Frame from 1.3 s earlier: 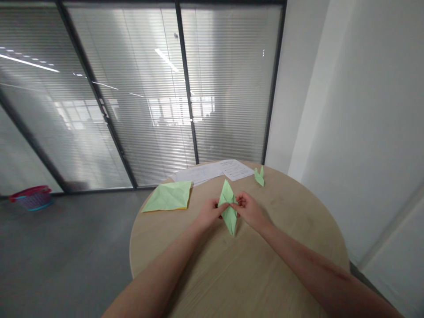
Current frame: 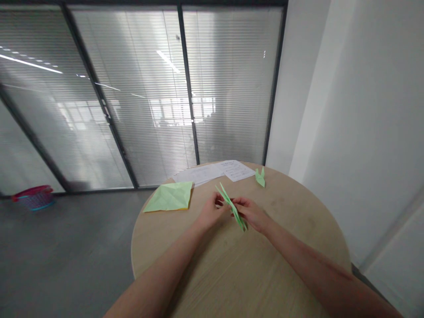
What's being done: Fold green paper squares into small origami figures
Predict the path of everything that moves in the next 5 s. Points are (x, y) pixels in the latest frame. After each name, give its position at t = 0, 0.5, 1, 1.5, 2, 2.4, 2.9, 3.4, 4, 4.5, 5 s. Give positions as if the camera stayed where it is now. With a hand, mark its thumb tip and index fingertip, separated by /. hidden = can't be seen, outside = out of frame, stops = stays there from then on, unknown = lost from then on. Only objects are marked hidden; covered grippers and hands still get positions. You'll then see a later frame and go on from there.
left hand: (230, 205)/(226, 201) (230, 203)/(232, 210) (230, 202)/(231, 209) (229, 203)/(230, 205) (226, 199)/(227, 203) (225, 199)/(226, 205) (232, 205)/(231, 209) (230, 205)/(226, 208) (228, 200)/(225, 208) (232, 207)/(230, 213) (231, 207)/(230, 213)
right hand: (232, 205)/(230, 205) (232, 206)/(233, 195) (231, 205)/(230, 200) (230, 206)/(228, 205) (228, 213)/(226, 213) (234, 203)/(231, 202) (231, 205)/(230, 206) stops

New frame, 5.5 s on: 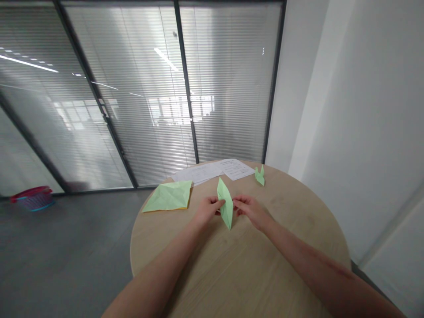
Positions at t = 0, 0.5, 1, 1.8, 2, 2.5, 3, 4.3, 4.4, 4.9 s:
folded green origami paper: (225, 203) (227, 204) (229, 206) (230, 213) (231, 213) (226, 205) (224, 203) (222, 201) (223, 202) (228, 210)
left hand: (226, 201)/(225, 206) (229, 204)/(227, 209) (230, 203)/(229, 209) (232, 211)/(230, 216) (233, 212)/(230, 216) (228, 203)/(228, 207) (226, 201)/(225, 205) (224, 199)/(224, 202) (224, 200)/(224, 203) (231, 207)/(229, 213)
right hand: (233, 201)/(231, 203) (231, 204)/(234, 205) (230, 204)/(237, 204) (234, 200)/(233, 203) (234, 199)/(234, 203) (230, 205)/(230, 206) (228, 212)/(231, 215) (232, 203)/(231, 205) stops

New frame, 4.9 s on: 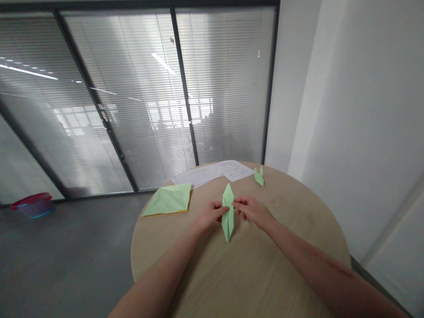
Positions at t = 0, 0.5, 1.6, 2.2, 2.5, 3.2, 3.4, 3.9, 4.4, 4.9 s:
left hand: (231, 209)/(229, 215) (229, 204)/(229, 213) (228, 203)/(227, 207) (227, 202)/(227, 206) (228, 204)/(228, 206) (230, 205)/(230, 205) stops

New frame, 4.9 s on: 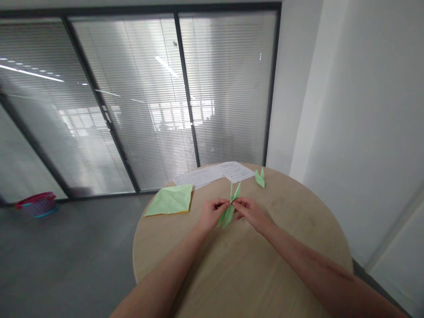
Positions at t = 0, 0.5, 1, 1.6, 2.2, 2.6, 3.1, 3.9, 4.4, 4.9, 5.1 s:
right hand: (233, 204)/(231, 207) (231, 209)/(232, 208) (231, 207)/(231, 210) (232, 206)/(236, 200) (232, 206)/(229, 206) (231, 206)/(230, 209) (233, 204)/(236, 198) (235, 206)/(231, 202) stops

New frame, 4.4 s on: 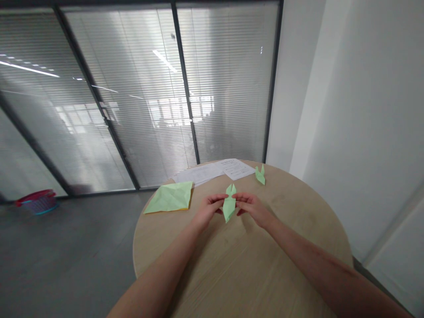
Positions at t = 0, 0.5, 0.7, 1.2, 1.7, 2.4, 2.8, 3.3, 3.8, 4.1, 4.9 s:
folded green origami paper: (229, 203) (230, 204) (230, 204) (230, 204) (230, 199) (231, 192) (231, 191) (232, 193) (231, 196) (230, 199) (231, 201)
left hand: (227, 201)/(229, 198) (227, 202)/(229, 198) (228, 201)/(231, 202) (229, 200)/(226, 201) (227, 199)/(227, 200) (228, 200)/(228, 201) (228, 201)/(226, 201) (230, 203)/(231, 200) (231, 204)/(231, 207) stops
right hand: (235, 203)/(231, 198) (235, 202)/(232, 199) (234, 202)/(231, 201) (234, 201)/(235, 200) (234, 200)/(233, 200) (235, 199)/(233, 201) (234, 201)/(237, 197) (234, 202)/(233, 202) (233, 202)/(235, 207) stops

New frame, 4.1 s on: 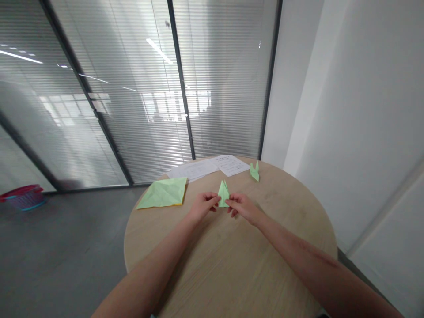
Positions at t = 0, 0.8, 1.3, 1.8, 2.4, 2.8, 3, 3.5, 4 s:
right hand: (225, 200)/(226, 205) (226, 199)/(228, 204) (227, 197)/(226, 199) (227, 199)/(226, 202) (229, 198)/(227, 200) (228, 199)/(228, 201) (227, 200)/(226, 200) (228, 198)/(225, 194) (227, 198)/(224, 195)

